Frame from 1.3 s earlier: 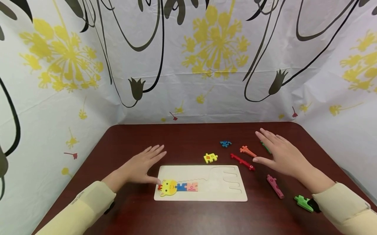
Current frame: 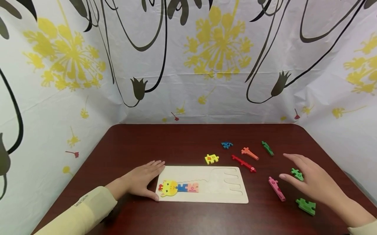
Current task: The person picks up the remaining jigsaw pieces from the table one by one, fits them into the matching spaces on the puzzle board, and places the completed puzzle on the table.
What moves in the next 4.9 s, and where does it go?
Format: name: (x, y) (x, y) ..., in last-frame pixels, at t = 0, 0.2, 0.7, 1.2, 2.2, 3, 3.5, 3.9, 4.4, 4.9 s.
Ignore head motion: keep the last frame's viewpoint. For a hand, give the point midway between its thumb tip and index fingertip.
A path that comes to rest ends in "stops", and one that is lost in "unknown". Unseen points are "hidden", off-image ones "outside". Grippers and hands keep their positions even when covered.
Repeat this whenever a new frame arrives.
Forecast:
light green square jigsaw piece: (306, 206) (306, 206) (306, 206) (306, 206) (306, 206) (306, 207) (306, 206) (306, 205) (307, 199) (299, 188)
right hand: (285, 167) (290, 171) (298, 182) (302, 194) (309, 208) (309, 210) (310, 210) (310, 210) (310, 203) (304, 194)

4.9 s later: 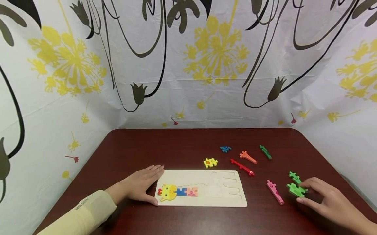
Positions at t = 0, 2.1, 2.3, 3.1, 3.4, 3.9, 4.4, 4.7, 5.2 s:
light green square jigsaw piece: (297, 190) (246, 175) (242, 175) (229, 179) (224, 182) (217, 187) (210, 190) (207, 191) (205, 190)
right hand: (302, 196) (250, 179) (247, 179) (234, 183) (230, 185) (222, 190) (215, 192) (212, 194) (209, 193)

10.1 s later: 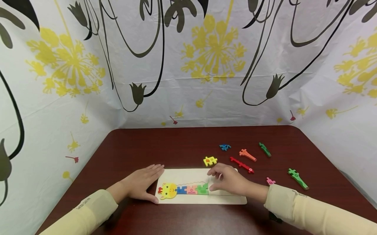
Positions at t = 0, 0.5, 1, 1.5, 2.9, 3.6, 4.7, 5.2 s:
right hand: (212, 183) (222, 174) (235, 166) (246, 162) (249, 169) (249, 171) (250, 170) (249, 165)

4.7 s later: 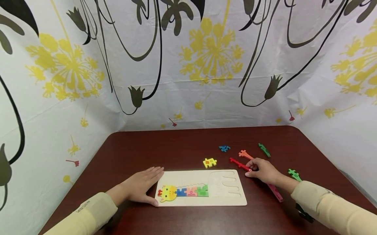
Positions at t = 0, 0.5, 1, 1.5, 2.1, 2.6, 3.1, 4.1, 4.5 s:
long red jigsaw piece: (242, 165) (241, 160) (238, 158) (233, 158) (224, 160) (216, 161) (207, 165) (197, 169) (193, 174)
right hand: (249, 171) (249, 166) (246, 163) (242, 164) (233, 167) (226, 168) (218, 171) (207, 174) (203, 178)

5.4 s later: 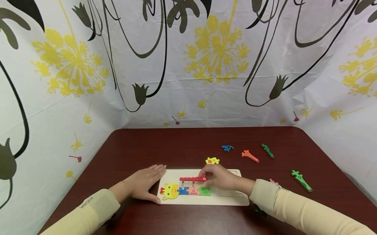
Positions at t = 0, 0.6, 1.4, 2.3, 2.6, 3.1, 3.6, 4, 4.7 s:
right hand: (204, 183) (203, 186) (203, 186) (203, 186) (203, 187) (203, 187) (203, 185) (204, 179) (210, 169)

